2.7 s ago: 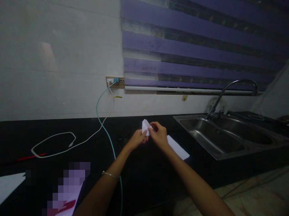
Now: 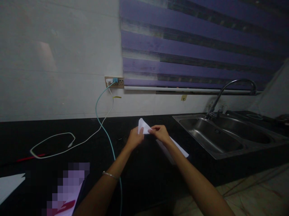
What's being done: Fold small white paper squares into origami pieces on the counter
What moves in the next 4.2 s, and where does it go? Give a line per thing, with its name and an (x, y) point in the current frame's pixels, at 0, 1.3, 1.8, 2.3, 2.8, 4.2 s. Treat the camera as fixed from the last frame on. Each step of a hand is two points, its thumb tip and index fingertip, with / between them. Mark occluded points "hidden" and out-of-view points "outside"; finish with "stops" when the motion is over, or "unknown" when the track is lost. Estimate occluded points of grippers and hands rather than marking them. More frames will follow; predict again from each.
left hand: (144, 127)/(143, 134) (143, 127)/(140, 122) (147, 131)/(145, 130) (145, 130)/(145, 129) (141, 132)/(143, 130) (147, 130)/(144, 135)
right hand: (148, 130)/(149, 130) (150, 127)/(150, 126) (149, 130)/(150, 127) (149, 129)/(149, 128) (150, 130)/(148, 129) (150, 127)/(152, 121)

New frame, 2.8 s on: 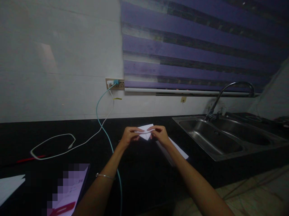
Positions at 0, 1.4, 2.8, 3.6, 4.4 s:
folded white origami paper: (146, 132) (146, 130) (148, 127) stops
left hand: (141, 133)/(143, 131) (147, 131)/(144, 137) (145, 129)/(145, 132) (143, 126)/(143, 128) (143, 127)/(144, 128)
right hand: (150, 131)/(148, 131) (150, 128)/(152, 123) (153, 124)/(153, 131) (153, 126)/(150, 125) (152, 127)/(150, 126)

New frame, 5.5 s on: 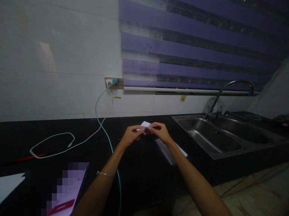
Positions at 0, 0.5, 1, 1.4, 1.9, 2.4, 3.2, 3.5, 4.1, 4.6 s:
folded white origami paper: (145, 125) (143, 131) (144, 124) (143, 131) (146, 129) (143, 133) (147, 138) (147, 133) stops
left hand: (145, 129)/(146, 129) (145, 131)/(146, 131) (144, 128)/(142, 126) (143, 128)/(142, 127) (142, 128)/(142, 125) (138, 130)/(140, 129) (148, 136)/(147, 144) (148, 135)/(147, 143) (148, 134)/(147, 141) (148, 132)/(147, 138)
right hand: (149, 129)/(149, 128) (148, 133)/(147, 130) (146, 129)/(148, 123) (148, 129)/(147, 129) (150, 127)/(150, 124) (149, 129)/(147, 129) (151, 132)/(148, 134) (153, 129)/(148, 123) (148, 129)/(149, 132) (148, 129)/(150, 133)

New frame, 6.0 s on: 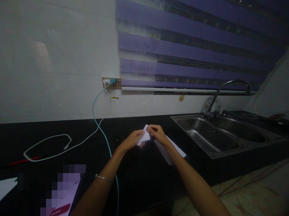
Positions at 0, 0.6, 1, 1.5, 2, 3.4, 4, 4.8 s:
folded white origami paper: (145, 135) (144, 130) (144, 131) (145, 134) (144, 138) (141, 133) (144, 129) (140, 124)
left hand: (146, 131)/(147, 139) (144, 129)/(148, 139) (145, 132)/(146, 138) (146, 137)/(145, 138) (144, 132)/(146, 136) (142, 129)/(142, 132) (146, 134)/(147, 134) (143, 127)/(143, 130)
right hand: (147, 127)/(150, 134) (148, 126)/(147, 133) (147, 127)/(149, 133) (147, 128)/(149, 134) (145, 131)/(149, 136) (143, 129)/(142, 130) (150, 124)/(150, 126) (141, 133)/(141, 134)

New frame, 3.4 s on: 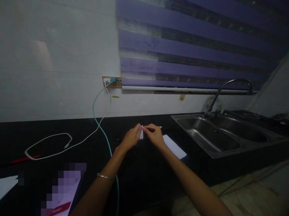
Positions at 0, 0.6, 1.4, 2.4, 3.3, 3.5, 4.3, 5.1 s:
folded white origami paper: (141, 133) (144, 129) (140, 123) (143, 127) (145, 132) (144, 132) (141, 131) (143, 135)
left hand: (142, 128)/(143, 132) (146, 133)/(147, 133) (143, 127)/(143, 129) (144, 130)/(144, 135) (142, 127)/(144, 135) (142, 127)/(142, 135) (143, 128)/(139, 136) (144, 133)/(142, 140)
right hand: (143, 128)/(143, 129) (150, 123)/(150, 125) (141, 132)/(141, 133) (149, 126)/(147, 124) (149, 130)/(147, 130) (149, 131)/(146, 131) (147, 133)/(145, 133) (146, 138)/(146, 139)

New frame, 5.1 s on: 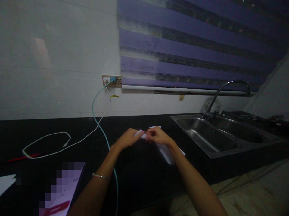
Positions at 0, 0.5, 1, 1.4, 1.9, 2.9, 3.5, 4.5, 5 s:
folded white origami paper: (142, 134) (140, 128) (139, 129) (140, 128) (140, 129) (144, 129) (145, 131) (144, 126) (143, 131)
left hand: (144, 132)/(142, 140) (139, 124)/(137, 135) (144, 129)/(142, 134) (143, 129)/(145, 132) (142, 130)/(144, 131) (143, 133)/(145, 127) (146, 130)/(148, 129) (144, 129)/(147, 133) (145, 131)/(147, 131)
right hand: (145, 138)/(146, 139) (145, 134)/(147, 128) (146, 130)/(145, 132) (147, 127)/(147, 126) (146, 128)/(146, 127) (149, 127)/(151, 126) (145, 128)/(147, 124) (143, 131)/(147, 130) (143, 133)/(145, 130)

